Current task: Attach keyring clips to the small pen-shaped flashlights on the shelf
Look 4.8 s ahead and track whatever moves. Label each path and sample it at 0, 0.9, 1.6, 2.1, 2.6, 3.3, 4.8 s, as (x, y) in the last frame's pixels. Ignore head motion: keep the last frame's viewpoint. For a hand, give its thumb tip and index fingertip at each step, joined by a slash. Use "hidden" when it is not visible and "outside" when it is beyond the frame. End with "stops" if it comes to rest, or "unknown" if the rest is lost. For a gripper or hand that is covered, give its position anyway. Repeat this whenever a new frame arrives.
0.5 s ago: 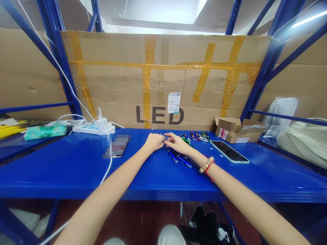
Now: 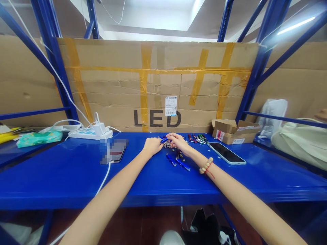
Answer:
left hand: (163, 143)/(159, 144) (160, 142)/(157, 146) (162, 146)/(157, 147) (160, 142)/(158, 147) (160, 142)/(158, 147) (160, 143)/(157, 147) (156, 141)/(162, 141)
right hand: (168, 136)/(166, 137) (191, 138)/(189, 137) (163, 155)/(167, 159) (168, 160)/(172, 162) (167, 160)/(170, 162) (192, 132)/(189, 134) (178, 140)/(174, 140)

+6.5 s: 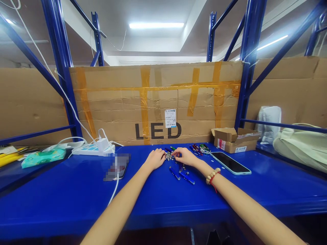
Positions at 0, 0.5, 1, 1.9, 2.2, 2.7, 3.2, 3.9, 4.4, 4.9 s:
right hand: (176, 157)/(172, 156) (176, 157)/(172, 156) (176, 157)/(171, 155) (169, 157)/(171, 158) (169, 156)/(170, 156) (170, 156)/(169, 155) (176, 150)/(176, 149) (173, 157)/(172, 157) (174, 160)/(174, 160) (174, 157)/(173, 156)

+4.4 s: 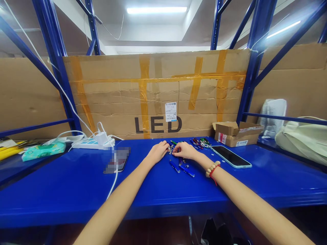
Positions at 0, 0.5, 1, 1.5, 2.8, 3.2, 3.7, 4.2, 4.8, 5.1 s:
right hand: (174, 154)/(174, 154) (174, 151)/(173, 150) (170, 147)/(168, 146) (170, 147)/(168, 147) (169, 147)/(168, 145) (170, 148)/(169, 146) (171, 149)/(170, 148) (170, 154)/(169, 153) (170, 153)/(172, 153) (170, 144)/(170, 144)

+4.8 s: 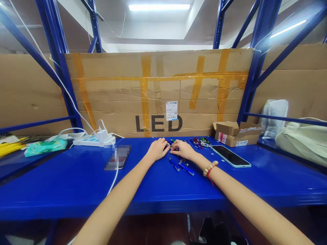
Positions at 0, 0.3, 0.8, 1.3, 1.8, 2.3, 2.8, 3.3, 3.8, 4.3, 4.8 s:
right hand: (171, 151)/(172, 151) (171, 143)/(170, 143) (169, 144)/(168, 144) (169, 146)/(167, 145) (171, 145)/(170, 143) (173, 152)/(174, 153) (172, 148)/(173, 149) (170, 144)/(167, 144) (170, 145)/(169, 146) (171, 147)/(174, 147) (176, 155)/(177, 153)

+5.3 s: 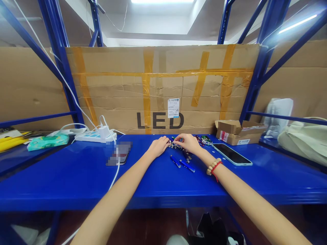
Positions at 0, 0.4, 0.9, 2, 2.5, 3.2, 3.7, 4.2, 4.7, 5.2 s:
right hand: (174, 142)/(175, 142) (172, 141)/(169, 142) (173, 139)/(173, 140) (173, 140)/(171, 138) (173, 142)/(171, 139) (175, 143)/(171, 140) (171, 141)/(171, 141) (172, 142)/(170, 139) (174, 136)/(174, 135) (171, 137)/(171, 137)

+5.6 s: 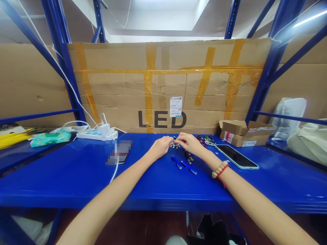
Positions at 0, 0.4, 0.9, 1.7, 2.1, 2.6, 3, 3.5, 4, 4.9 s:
left hand: (172, 142)/(173, 143) (172, 142)/(172, 142) (171, 139)/(170, 139) (169, 138)/(167, 139) (174, 141)/(171, 141) stops
right hand: (175, 141)/(176, 144) (173, 138)/(178, 147) (177, 134)/(180, 144) (178, 143)/(176, 141) (179, 147)/(177, 146) (180, 146)/(179, 145) (181, 146)/(179, 146) (179, 153)/(180, 150) (182, 150)/(177, 149) (177, 147)/(176, 146)

